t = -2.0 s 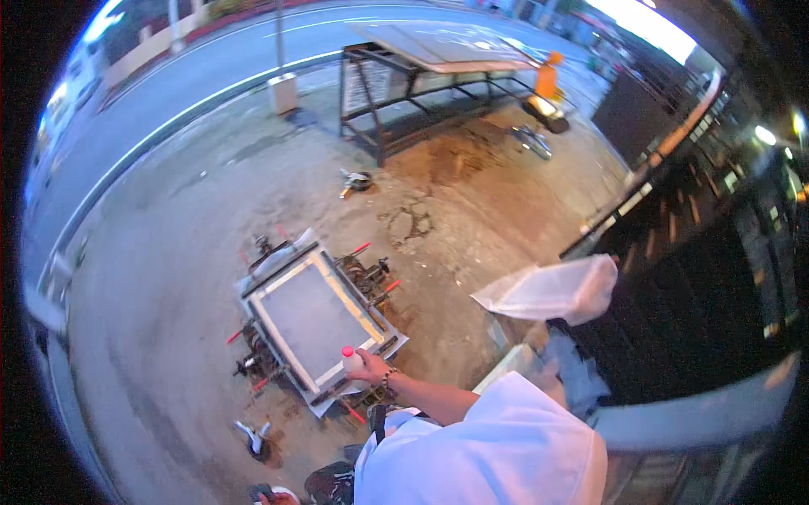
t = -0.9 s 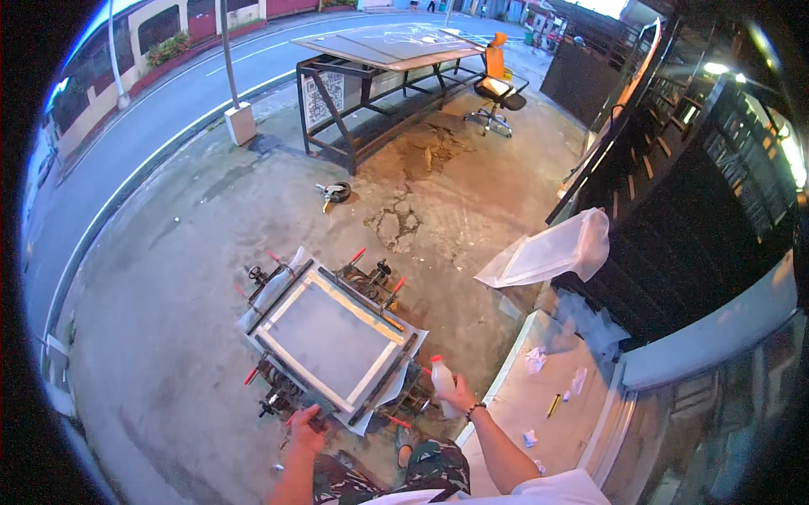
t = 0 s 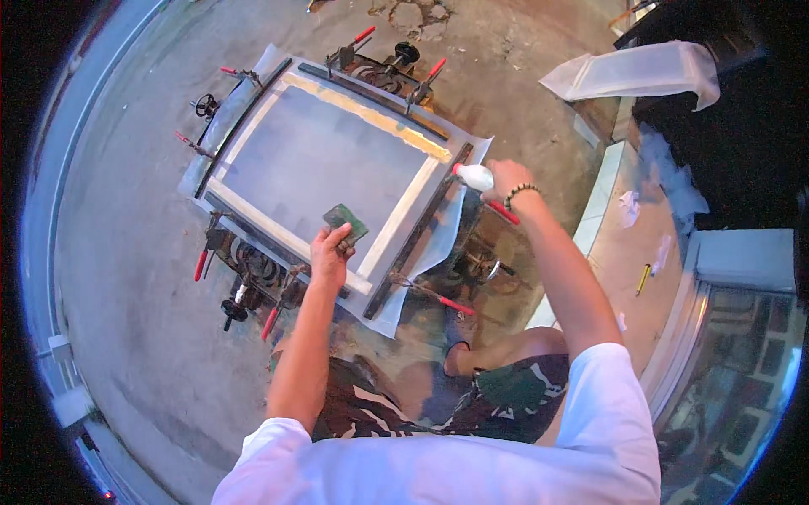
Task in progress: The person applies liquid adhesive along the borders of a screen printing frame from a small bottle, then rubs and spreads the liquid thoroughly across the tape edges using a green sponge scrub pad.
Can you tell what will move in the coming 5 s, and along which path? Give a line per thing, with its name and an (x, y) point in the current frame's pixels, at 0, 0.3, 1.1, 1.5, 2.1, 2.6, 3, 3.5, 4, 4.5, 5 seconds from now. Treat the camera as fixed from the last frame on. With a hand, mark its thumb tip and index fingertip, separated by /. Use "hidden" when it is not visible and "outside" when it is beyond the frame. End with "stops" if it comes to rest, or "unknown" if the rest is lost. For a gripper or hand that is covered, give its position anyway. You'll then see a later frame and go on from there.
white adhesive bottle with red cap: (478, 178) (467, 156) (457, 145) (454, 146) (460, 147) (462, 144) (463, 146) (458, 149) (452, 159) (442, 170) (435, 183)
green rectangular scrub pad: (345, 225) (369, 210) (396, 220) (383, 211) (378, 206) (385, 209) (388, 208) (386, 208) (379, 207) (376, 206) (369, 206)
left hand: (346, 226)/(340, 225) (374, 211)/(364, 213) (394, 233)/(385, 225) (381, 223)/(375, 218) (375, 221)/(367, 216) (384, 223)/(373, 218) (389, 222)/(377, 218) (382, 223)/(377, 216) (375, 223)/(369, 215) (372, 222)/(365, 215) (367, 223)/(359, 216)
right hand: (487, 199)/(491, 175) (485, 169)/(484, 150) (475, 142)/(474, 138) (470, 141)/(469, 138) (481, 150)/(470, 138) (483, 147)/(470, 135) (484, 148)/(472, 135) (476, 144)/(469, 141) (470, 156)/(459, 148) (460, 162)/(449, 158) (456, 176)/(436, 168)

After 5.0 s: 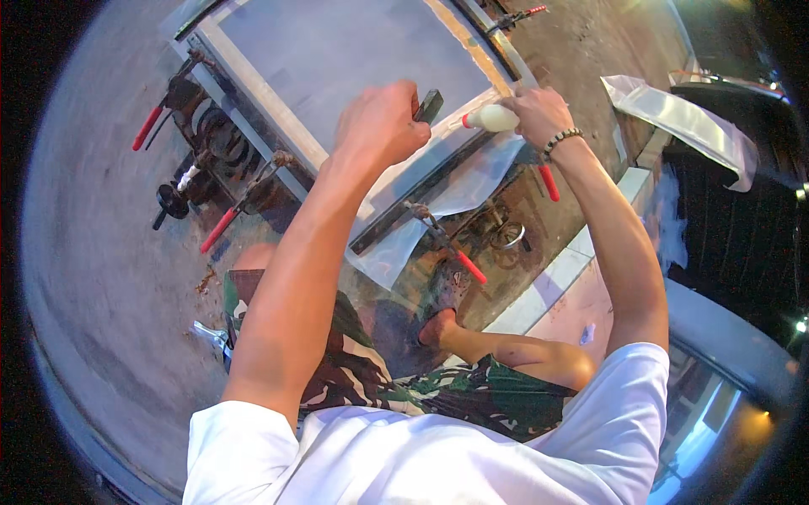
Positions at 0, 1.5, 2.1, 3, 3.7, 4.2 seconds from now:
white adhesive bottle with red cap: (494, 119) (442, 161) (425, 182) (406, 191) (412, 178) (409, 179)
green rectangular scrub pad: (429, 107) (417, 102) (429, 106) (429, 109) (426, 97) (361, 41)
left hand: (416, 129)/(404, 116) (403, 126)/(389, 113) (413, 131)/(403, 117) (415, 132)/(401, 120) (425, 108)/(398, 98) (360, 44)/(346, 47)
right hand: (523, 123)/(503, 103) (474, 154)/(459, 146) (455, 179)/(443, 168) (413, 197)/(416, 175) (427, 207)/(418, 176) (417, 210)/(400, 170)

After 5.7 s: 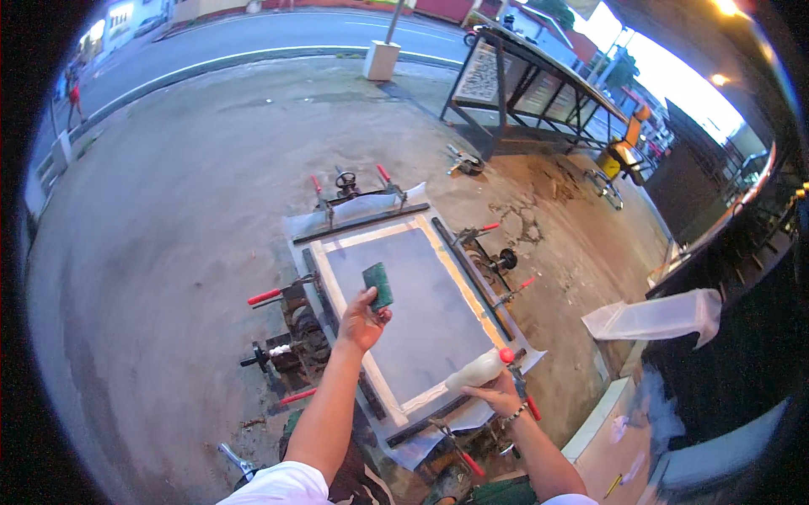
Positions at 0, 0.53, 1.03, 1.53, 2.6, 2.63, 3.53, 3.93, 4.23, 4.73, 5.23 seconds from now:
white adhesive bottle with red cap: (479, 370) (503, 360) (620, 366) (561, 403) (550, 407) stops
green rectangular scrub pad: (378, 287) (381, 285) (411, 288) (434, 331) (467, 348) (469, 348) stops
left hand: (370, 290)/(371, 289) (374, 288)/(373, 288) (400, 290)/(407, 293) (427, 325)/(430, 326) (470, 348)/(464, 341) (472, 349)/(466, 341) (471, 351)/(467, 344) (479, 348)/(473, 341) (473, 348)/(468, 341) (477, 347)/(473, 340) (473, 352)/(467, 345)
right hand: (466, 391)/(475, 367) (488, 377)/(507, 349) (600, 375)/(616, 361) (546, 403)/(562, 401) (537, 418)/(539, 423) (537, 418)/(538, 425) (489, 371)/(496, 368) (491, 369)/(501, 367) (490, 370)/(500, 371) (488, 371)/(495, 375) (488, 371)/(494, 374)

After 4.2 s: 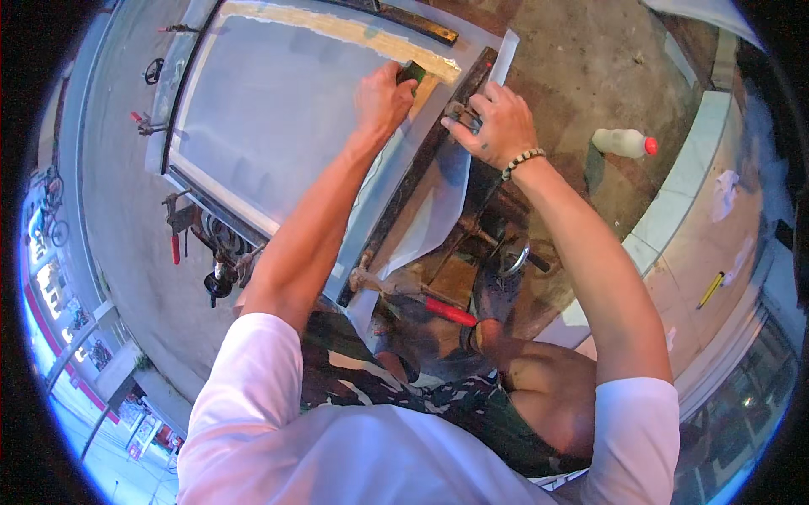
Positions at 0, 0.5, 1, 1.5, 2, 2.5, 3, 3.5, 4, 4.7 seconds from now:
green rectangular scrub pad: (411, 77) (419, 74) (415, 84) (414, 97) (404, 67) (392, 101) (390, 139) (406, 82) (405, 72) (405, 72)
left hand: (415, 85)/(402, 77) (421, 81)/(409, 72) (416, 94)/(402, 86) (406, 96)/(395, 90) (418, 75)/(405, 68) (399, 113)/(386, 108) (383, 139)/(371, 132) (409, 86)/(396, 79) (419, 86)/(405, 77) (413, 82)/(401, 75)

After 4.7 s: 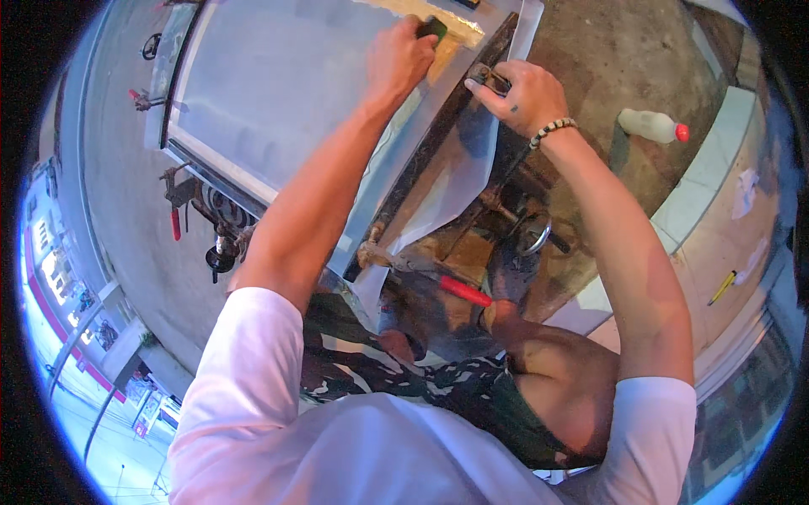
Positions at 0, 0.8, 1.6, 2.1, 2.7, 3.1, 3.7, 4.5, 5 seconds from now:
green rectangular scrub pad: (431, 30) (415, 72) (411, 68) (406, 106) (390, 99) (381, 95) (374, 148) (349, 162) (353, 185)
left hand: (440, 41)/(426, 33) (419, 76)/(406, 67) (420, 81)/(405, 73) (400, 105)/(390, 98) (396, 109)/(384, 101) (389, 101)/(375, 94) (370, 151)/(359, 143) (357, 170)/(346, 160) (352, 191)/(341, 183)
right hand: (472, 88)/(501, 84) (474, 87)/(502, 83) (476, 86)/(505, 78) (476, 84)/(508, 83) (474, 83)/(505, 79) (473, 83)/(504, 76) (477, 82)/(511, 75) (482, 75)/(514, 55) (487, 68)/(517, 57)

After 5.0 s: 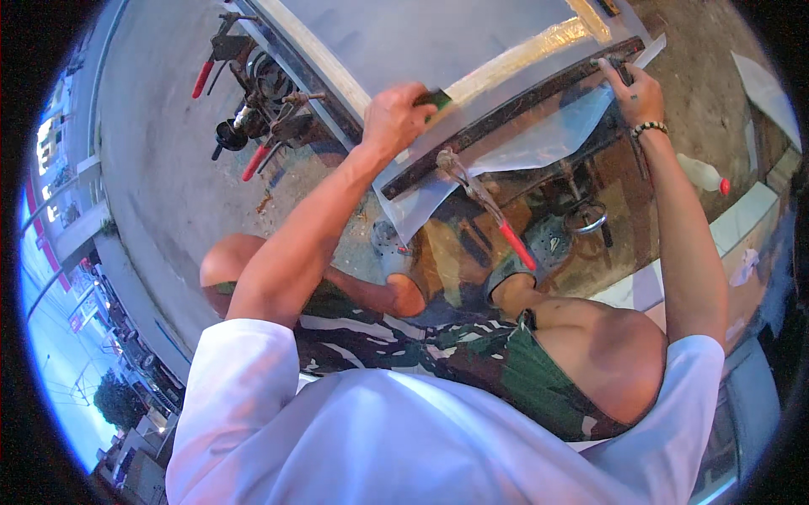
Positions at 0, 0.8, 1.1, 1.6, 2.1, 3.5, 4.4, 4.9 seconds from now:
green rectangular scrub pad: (435, 102) (409, 125) (403, 113) (438, 89) (405, 142) (415, 120) (458, 104) (478, 89)
left hand: (432, 107)/(423, 95) (404, 131)/(397, 121) (410, 125)/(402, 118) (439, 100)/(432, 92) (407, 135)/(398, 135) (415, 138)/(412, 124) (449, 118)/(449, 108) (471, 98)/(471, 93)
right hand: (603, 62)/(622, 69) (607, 68)/(625, 69) (608, 68)/(629, 72) (607, 68)/(631, 70) (542, 54)/(559, 38) (440, 125)/(433, 120) (480, 106)/(466, 97) (504, 92)/(489, 83)

